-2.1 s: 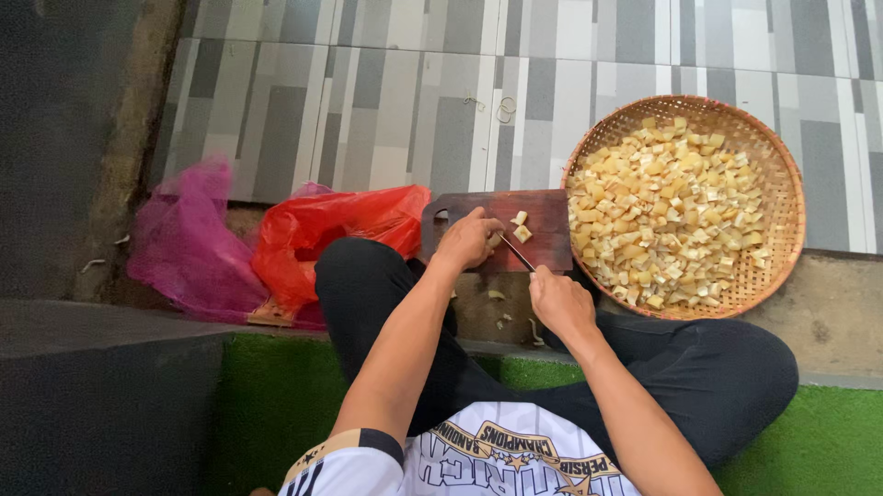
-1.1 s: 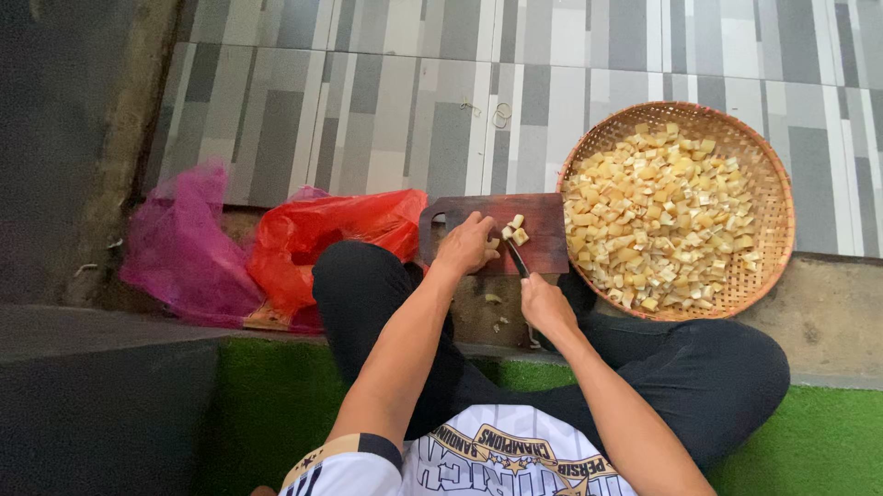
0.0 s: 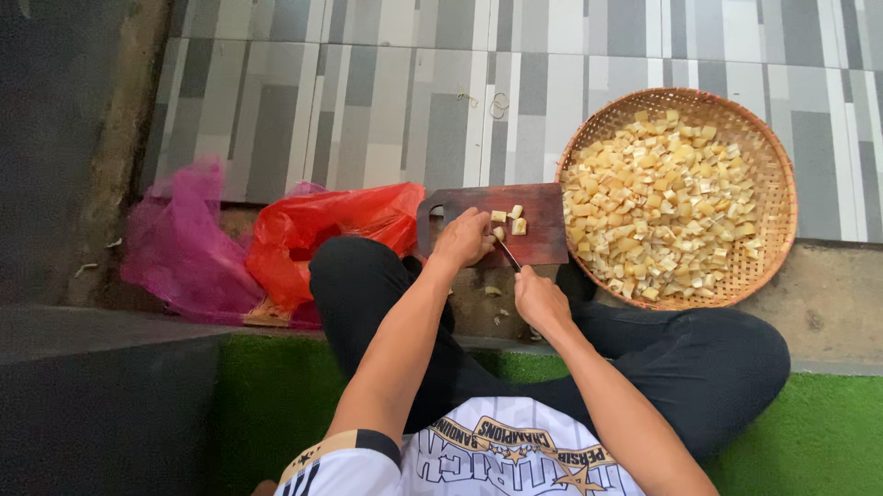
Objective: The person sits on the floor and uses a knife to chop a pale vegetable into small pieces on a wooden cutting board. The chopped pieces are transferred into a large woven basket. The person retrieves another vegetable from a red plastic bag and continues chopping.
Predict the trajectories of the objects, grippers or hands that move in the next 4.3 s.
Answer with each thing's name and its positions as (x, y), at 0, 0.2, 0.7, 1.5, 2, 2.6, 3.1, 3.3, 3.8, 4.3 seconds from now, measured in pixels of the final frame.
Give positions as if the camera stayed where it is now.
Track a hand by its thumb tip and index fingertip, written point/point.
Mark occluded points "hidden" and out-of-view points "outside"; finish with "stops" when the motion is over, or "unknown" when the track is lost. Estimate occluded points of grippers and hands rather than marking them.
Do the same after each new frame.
white-handled knife: (512, 259) (520, 253) (509, 256) (511, 255) (504, 202) (656, 246) (740, 271) (656, 273) (638, 261) (703, 268)
handful of pale vegetable cubes: (510, 222) (510, 222) (510, 222) (510, 222) (506, 225) (629, 209) hidden hidden hidden hidden
left hand: (495, 239)/(483, 230) (487, 239)/(483, 229) (489, 242)/(480, 232) (490, 237)/(483, 222) (500, 237)/(501, 214) (619, 238)/(612, 165) (522, 303)/(527, 267) (532, 299)/(542, 265) stops
right hand: (519, 277)/(527, 282) (524, 273)/(533, 281) (516, 275)/(527, 281) (516, 268)/(526, 279) (515, 242)/(511, 214) (634, 230)/(643, 201) (736, 258)/(730, 257) (648, 267)/(645, 265) (638, 249)/(639, 248) (708, 252)/(704, 254)

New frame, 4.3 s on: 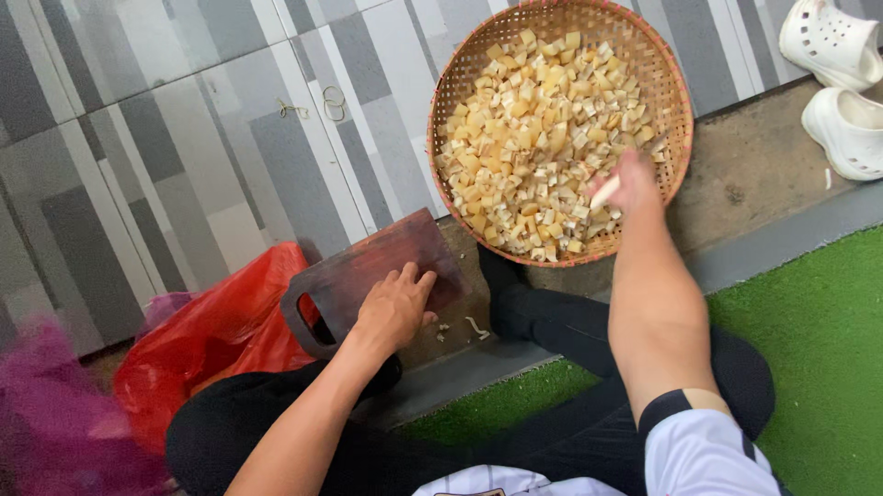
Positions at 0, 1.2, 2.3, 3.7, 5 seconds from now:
white-handled knife: (624, 174) hidden (407, 256) (429, 238) (470, 228)
large pale yellow vegetable slab: hidden hidden (269, 355) (245, 323) (371, 245)
red plastic bag: (214, 335) (214, 335) (239, 347) (137, 368) (137, 368)
left hand: (432, 320)/(430, 278) (118, 348)/(112, 340) (268, 348)/(256, 345) (233, 322)/(216, 312) (348, 259)/(345, 239)

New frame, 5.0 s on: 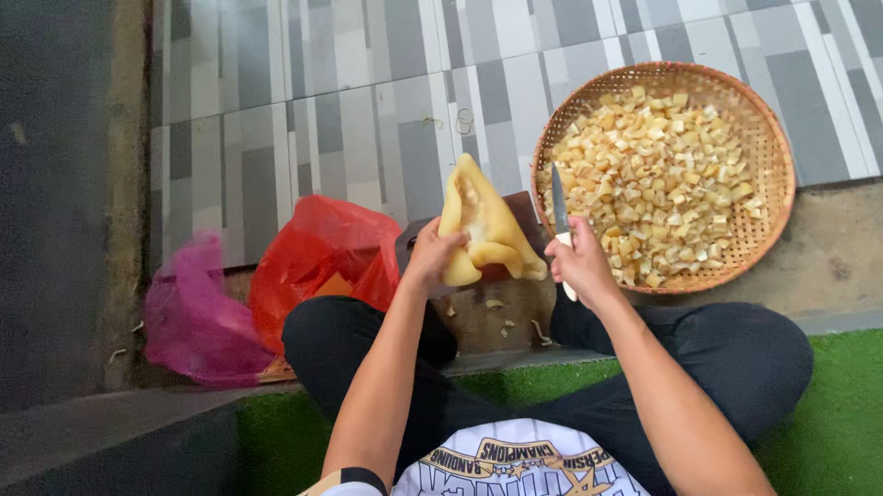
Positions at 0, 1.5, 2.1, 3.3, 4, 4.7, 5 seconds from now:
white-handled knife: (561, 227) (490, 252) (500, 250) (482, 236) (490, 223) (490, 180) (492, 168)
left hand: (464, 234)/(464, 221) (456, 228)/(456, 240) (458, 236)/(459, 235) (463, 228)/(458, 227) (466, 235)/(463, 228) stops
right hand: (552, 245)/(558, 223) (501, 274)/(495, 245) (512, 269)/(505, 241) (496, 244)/(497, 244) (506, 233)/(501, 229) (504, 189)/(498, 186) (508, 173)/(506, 171)

